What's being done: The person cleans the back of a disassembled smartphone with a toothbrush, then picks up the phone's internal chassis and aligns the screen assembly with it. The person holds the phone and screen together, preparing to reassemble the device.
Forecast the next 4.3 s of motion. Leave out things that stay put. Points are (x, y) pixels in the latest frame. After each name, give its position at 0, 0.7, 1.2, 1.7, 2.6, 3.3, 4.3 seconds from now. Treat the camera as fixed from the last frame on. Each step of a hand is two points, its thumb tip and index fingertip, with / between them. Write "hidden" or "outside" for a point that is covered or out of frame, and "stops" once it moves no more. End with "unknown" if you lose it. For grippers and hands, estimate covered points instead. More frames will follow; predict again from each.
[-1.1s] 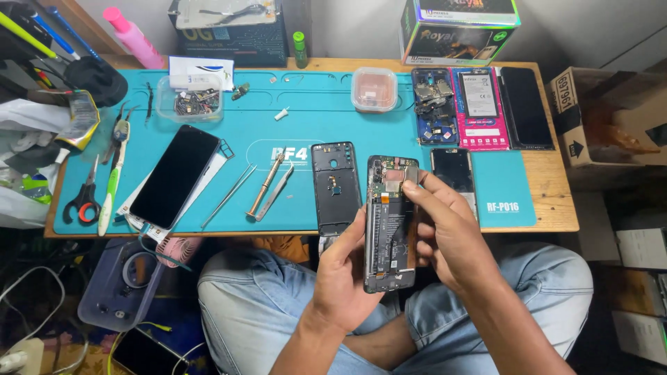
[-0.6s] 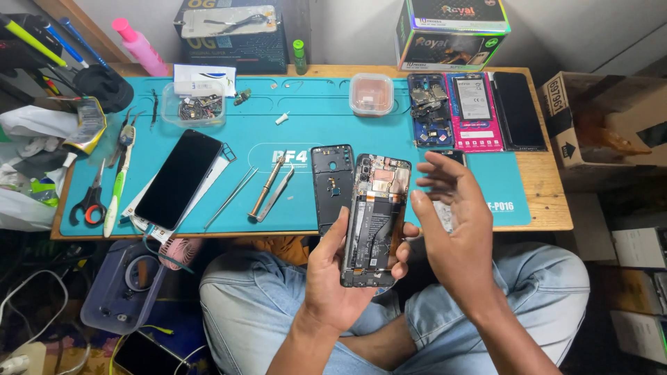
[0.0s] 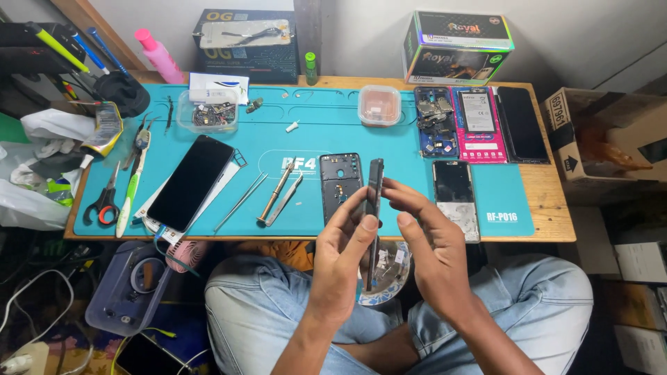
black smartphone with exposed internals: (372, 222) (378, 210) (353, 193) stops
left hand: (371, 219)/(370, 189) (400, 221)/(362, 175) (382, 200)/(334, 155) (386, 201)/(342, 153) (383, 200)/(340, 154) stops
right hand: (401, 215)/(383, 193) (410, 205)/(406, 196) (382, 184)/(380, 180) stops

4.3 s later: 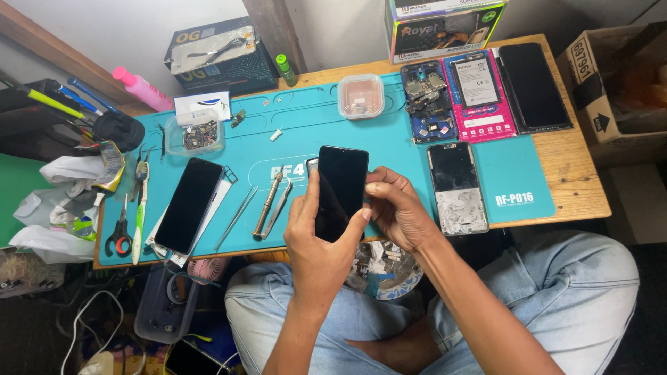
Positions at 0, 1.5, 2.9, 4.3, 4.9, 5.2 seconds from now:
black smartphone with exposed internals: (340, 202) (357, 197) (363, 196) (357, 193) stops
left hand: (365, 212)/(311, 170) (333, 208)/(326, 184) (285, 192)/(291, 186) stops
right hand: (367, 189)/(369, 185) (379, 171)/(377, 168) (387, 170)/(376, 166) (377, 166)/(373, 163) (376, 164)/(366, 168) (374, 165)/(366, 170)

